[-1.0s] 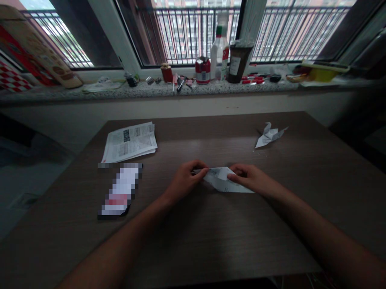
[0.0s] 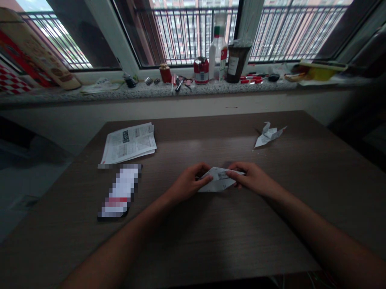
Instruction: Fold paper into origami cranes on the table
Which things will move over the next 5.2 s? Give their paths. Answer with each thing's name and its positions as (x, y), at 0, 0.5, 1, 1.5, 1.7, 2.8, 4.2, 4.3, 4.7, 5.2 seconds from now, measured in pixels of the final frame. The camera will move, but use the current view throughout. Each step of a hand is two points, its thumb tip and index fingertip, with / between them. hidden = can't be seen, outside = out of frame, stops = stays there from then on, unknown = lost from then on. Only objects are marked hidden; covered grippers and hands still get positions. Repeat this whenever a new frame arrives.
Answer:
partly folded printed origami paper: (218, 180) (217, 180) (215, 183) (215, 181) (215, 183) (218, 178) (216, 179) (216, 180) (214, 181) (211, 183)
left hand: (213, 177)/(212, 175) (215, 179)/(214, 174) (215, 178)/(214, 179) (214, 176)/(213, 176) (216, 178)/(215, 176) (218, 191)/(222, 180) (215, 208)/(222, 184) (215, 208)/(222, 185) (211, 211)/(220, 190) (208, 214)/(216, 190)
right hand: (226, 173)/(227, 177) (228, 170)/(230, 169) (229, 165)/(225, 169) (230, 163)/(224, 165) (229, 164)/(226, 169) (233, 190)/(223, 177) (229, 192)/(221, 175) (229, 192)/(221, 174) (225, 191)/(219, 174) (215, 193)/(208, 171)

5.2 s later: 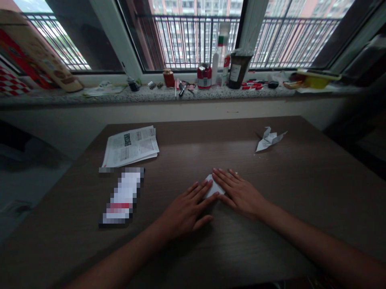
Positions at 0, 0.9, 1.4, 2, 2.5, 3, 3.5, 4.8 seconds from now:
partly folded printed origami paper: (214, 187) (215, 183) (222, 192) (221, 191) (226, 202) (224, 204) (228, 209) (228, 185)
left hand: (212, 218)/(220, 194) (212, 215)/(219, 194) (216, 211)/(224, 200) (214, 176)/(213, 176) (220, 178)/(219, 180) (220, 176)/(219, 181) (221, 176)/(222, 177) (225, 193)/(222, 177)
right hand: (218, 197)/(211, 175) (236, 186)/(230, 167) (227, 186)/(220, 177) (226, 184)/(222, 175) (225, 181)/(224, 185) (221, 188)/(220, 190) (223, 190)/(217, 191) (230, 173)/(229, 174)

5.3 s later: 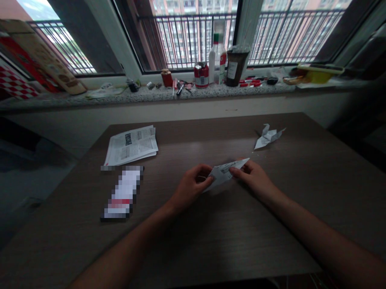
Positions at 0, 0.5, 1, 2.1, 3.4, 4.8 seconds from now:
left hand: (215, 178)/(215, 175) (204, 179)/(211, 177) (205, 184)/(212, 183) (215, 194)/(218, 169) (208, 184)/(213, 174) (211, 188)/(219, 182)
right hand: (231, 169)/(232, 168) (232, 184)/(224, 177) (228, 187)/(221, 182) (224, 184)/(216, 177) (226, 181)/(229, 181) (227, 195)/(223, 193)

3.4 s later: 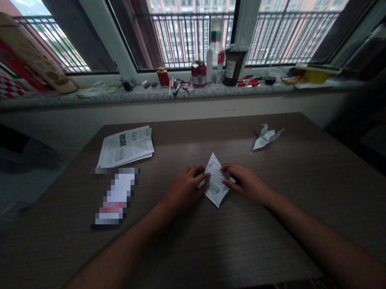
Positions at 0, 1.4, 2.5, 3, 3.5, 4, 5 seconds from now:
left hand: (206, 186)/(211, 176) (209, 190)/(217, 184) (209, 189)/(215, 183) (209, 180)/(211, 180) (207, 175)/(210, 176) (207, 174)/(208, 168) (205, 169)/(213, 156)
right hand: (225, 183)/(228, 183) (225, 197)/(221, 195) (224, 184)/(217, 182) (220, 178)/(216, 179) (219, 174)/(216, 173) (219, 173)/(213, 164) (221, 176)/(217, 168)

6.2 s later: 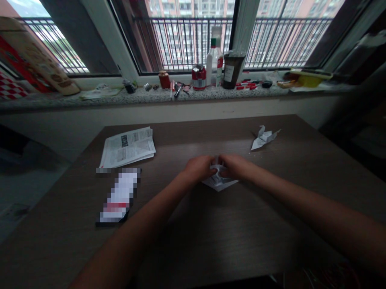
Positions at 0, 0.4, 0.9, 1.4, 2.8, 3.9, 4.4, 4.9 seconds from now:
partly folded printed origami paper: (218, 178) (219, 178) (220, 179) (219, 183) (224, 194) (222, 190) stops
left hand: (215, 171)/(214, 168) (216, 171)/(215, 168) (215, 172)/(213, 169) (210, 180)/(214, 173) (217, 185)/(215, 179) (206, 174)/(207, 171) (205, 173)/(204, 170) (202, 167)/(203, 167)
right hand: (222, 174)/(219, 166) (223, 174)/(220, 169) (226, 176)/(221, 170) (225, 178)/(222, 174) (218, 180)/(221, 182) stops

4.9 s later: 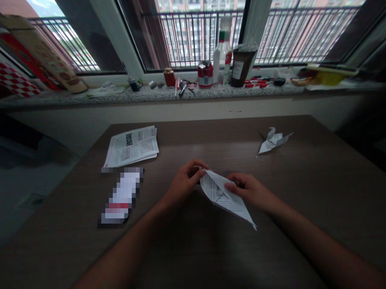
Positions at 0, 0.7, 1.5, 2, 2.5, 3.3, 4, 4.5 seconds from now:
partly folded printed origami paper: (224, 195) (224, 197) (227, 201) (229, 203) (227, 204) (219, 202) (217, 195) (216, 181)
left hand: (206, 170)/(206, 170) (209, 172)/(209, 172) (214, 182)/(215, 185) (217, 189)/(216, 191) (217, 191)/(216, 194) (217, 187)/(214, 190) (215, 184)/(213, 184) (208, 176)/(204, 175)
right hand: (225, 186)/(224, 189) (225, 186)/(223, 189) (226, 187)/(225, 189) (226, 188)/(225, 194) (227, 189)/(231, 198) (230, 186)/(231, 192) (236, 174)/(236, 180) (235, 170)/(236, 180)

